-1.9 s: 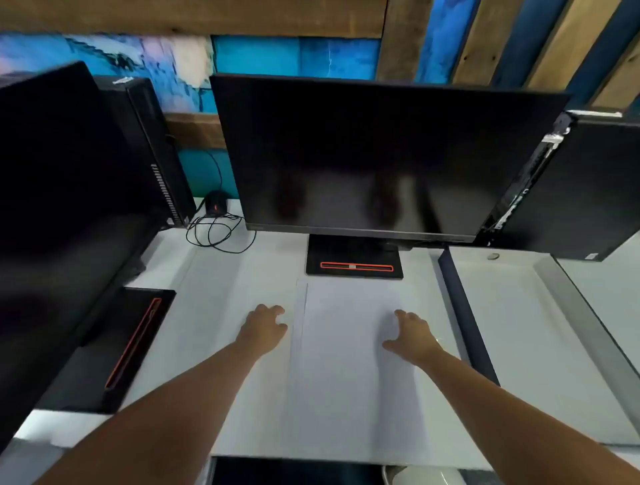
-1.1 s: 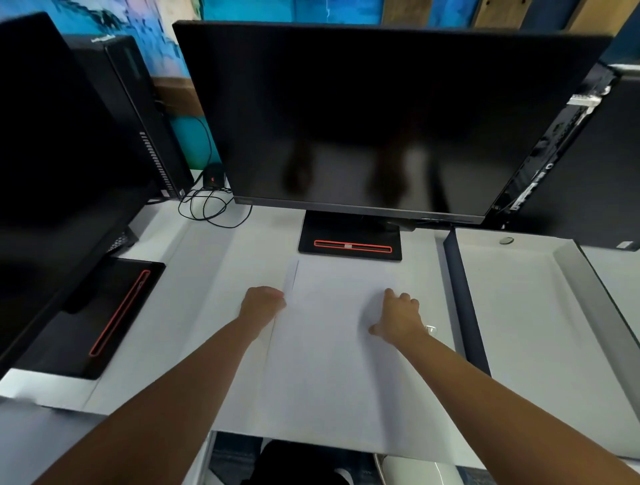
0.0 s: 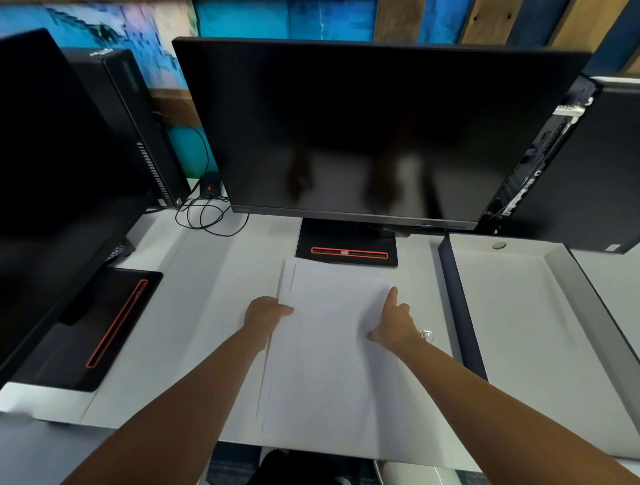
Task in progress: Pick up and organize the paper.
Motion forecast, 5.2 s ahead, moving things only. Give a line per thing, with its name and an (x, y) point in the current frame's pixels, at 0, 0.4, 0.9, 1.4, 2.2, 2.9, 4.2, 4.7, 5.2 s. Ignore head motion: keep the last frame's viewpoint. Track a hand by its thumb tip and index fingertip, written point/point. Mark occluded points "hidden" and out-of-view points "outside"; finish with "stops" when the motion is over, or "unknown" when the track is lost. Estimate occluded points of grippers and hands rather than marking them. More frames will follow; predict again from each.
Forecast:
stack of white paper: (332, 345) (333, 343) (331, 336) (333, 312) (335, 309) (341, 327) (340, 344) (335, 346) (336, 333)
left hand: (292, 312)/(285, 309) (301, 318)/(289, 293) (288, 307)/(294, 291) (286, 287)/(290, 268) (281, 278)/(285, 264) (296, 276)/(298, 262) (302, 282)/(296, 269) (286, 268)/(290, 267) (296, 282)/(294, 271)
right hand: (370, 336)/(397, 286) (368, 336)/(398, 291) (376, 305)/(398, 292) (382, 292)/(378, 281) (389, 290)/(388, 266) (386, 283)/(384, 271) (398, 272)/(396, 262) (390, 275)/(394, 262) (388, 280)/(393, 261)

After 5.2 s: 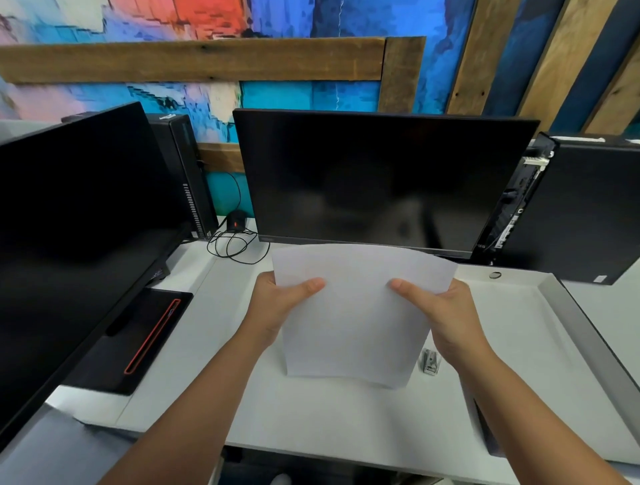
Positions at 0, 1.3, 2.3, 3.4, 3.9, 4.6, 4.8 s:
stack of white paper: (355, 318) (361, 310) (347, 328) (358, 343) (359, 338) (360, 337) (363, 341)
left hand: (321, 285)/(320, 276) (322, 273)/(317, 256) (309, 279)/(307, 272) (310, 314)/(305, 302) (313, 317)/(306, 302) (308, 301)/(301, 289) (298, 292)/(298, 283)
right hand: (394, 284)/(398, 270) (383, 313)/(389, 301) (412, 324)/(416, 322) (408, 332)/(410, 317) (410, 332)/(416, 318) (411, 318)/(415, 310) (410, 317)/(412, 309)

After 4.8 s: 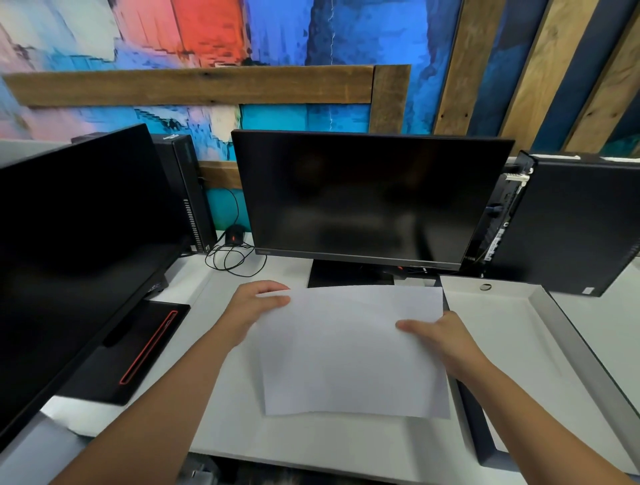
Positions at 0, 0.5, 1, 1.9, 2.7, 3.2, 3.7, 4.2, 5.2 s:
stack of white paper: (353, 349) (348, 347) (343, 322) (347, 330) stops
left hand: (290, 301)/(290, 293) (331, 310)/(328, 309) (305, 310)/(310, 307) (321, 308)/(318, 292) stops
right hand: (398, 325)/(400, 317) (372, 309)/(376, 299) (398, 297)/(392, 289) (389, 278)/(385, 275) (407, 277)/(419, 272) (413, 278)/(421, 256) (416, 271)/(428, 280) (411, 273)/(424, 282) (414, 278)/(414, 264)

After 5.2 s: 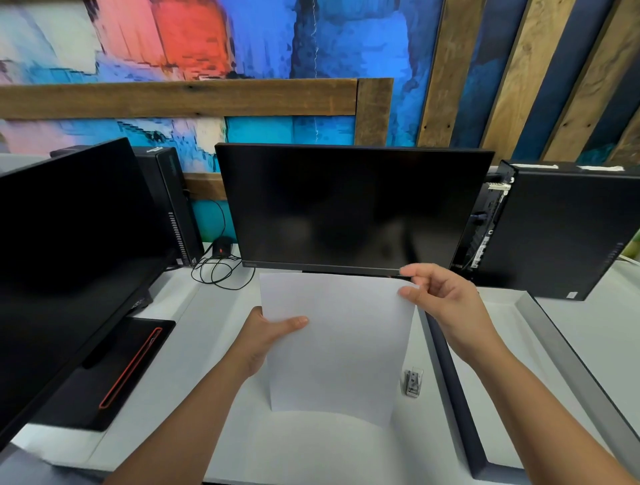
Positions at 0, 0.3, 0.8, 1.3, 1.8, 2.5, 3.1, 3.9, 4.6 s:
stack of white paper: (335, 347) (335, 348) (336, 349) (335, 350) (334, 349) (337, 343) (338, 348) (340, 344) (338, 360)
right hand: (400, 290)/(400, 277) (399, 291)/(413, 291) (378, 321)/(372, 311) (403, 290)/(401, 286) (393, 296)/(409, 299) (378, 316)/(376, 306) (371, 315)/(372, 302) (374, 303)/(375, 290) (390, 313)/(386, 312)

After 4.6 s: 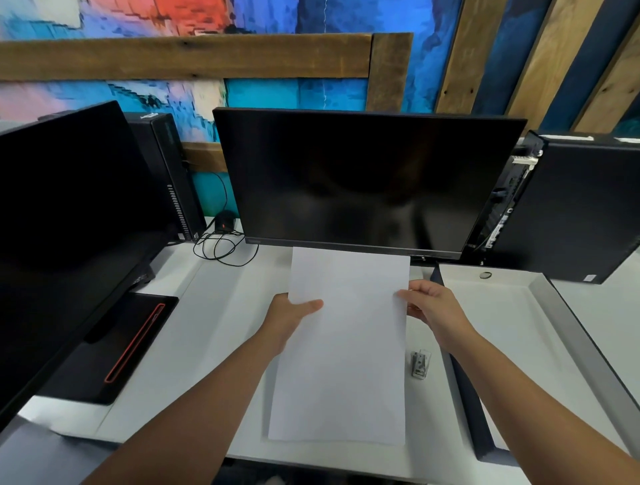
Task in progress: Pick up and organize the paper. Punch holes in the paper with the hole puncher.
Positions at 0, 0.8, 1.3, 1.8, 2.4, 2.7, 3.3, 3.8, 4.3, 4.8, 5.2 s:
stack of white paper: (344, 342) (344, 341) (344, 341) (344, 343) (339, 332) (339, 325) (339, 327) (332, 335) (326, 338) (332, 342) (328, 345)
small clear hole puncher: (420, 365) (420, 365) (420, 365) (420, 365) (416, 361) (409, 356) (412, 307) (358, 228) (305, 227) (300, 235) (292, 242)
left hand: (323, 302)/(319, 295) (324, 304)/(320, 298) (323, 306)/(320, 299) (324, 306)/(321, 299) (319, 300)/(317, 292) (321, 291)/(318, 286) (321, 292)/(318, 288) (314, 298)/(313, 293) (308, 302)/(307, 298) stops
right hand: (399, 295)/(396, 294) (407, 269)/(404, 270) (404, 269)/(404, 271) (413, 267)/(405, 275) (422, 355)/(422, 358) (409, 356)/(419, 354) (409, 311)/(418, 315) (356, 210)/(358, 217) (304, 203)/(304, 214) (303, 207)/(304, 233) (295, 216)/(299, 238)

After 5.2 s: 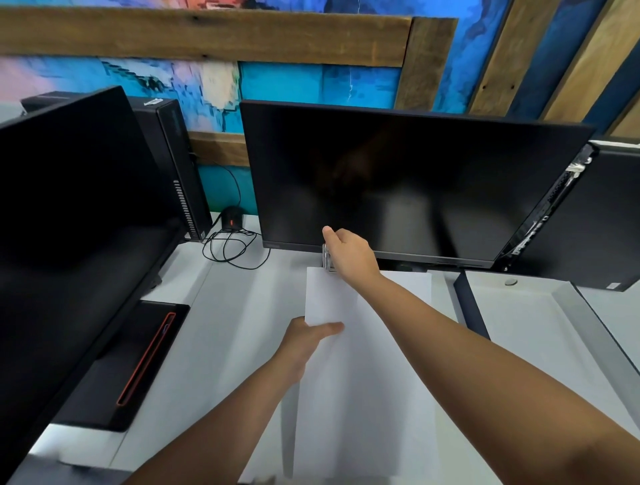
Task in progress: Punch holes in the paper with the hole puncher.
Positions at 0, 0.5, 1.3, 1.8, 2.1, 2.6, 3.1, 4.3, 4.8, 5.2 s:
stack of white paper: (367, 368) (363, 371) (357, 378) (352, 379) (352, 373) (352, 377) (358, 375) (353, 383) stops
small clear hole puncher: (330, 257) (325, 272) (318, 283) (316, 283) (320, 274) (346, 274) (355, 279) (363, 282) (387, 286) (400, 286)
left hand: (345, 325)/(343, 319) (339, 326)/(337, 320) (335, 335)/(333, 328) (332, 336)/(330, 329) (331, 333)/(329, 326) (331, 333)/(329, 325) (336, 331)/(335, 322) (336, 339)/(334, 328) stops
right hand: (330, 226)/(336, 251) (311, 235)/(325, 268) (322, 256)/(323, 278) (309, 253)/(322, 281) (318, 246)/(328, 273) (346, 247)/(352, 271) (360, 249)/(355, 267) (355, 250)/(370, 278) (377, 255)/(387, 282) (391, 253)/(401, 280)

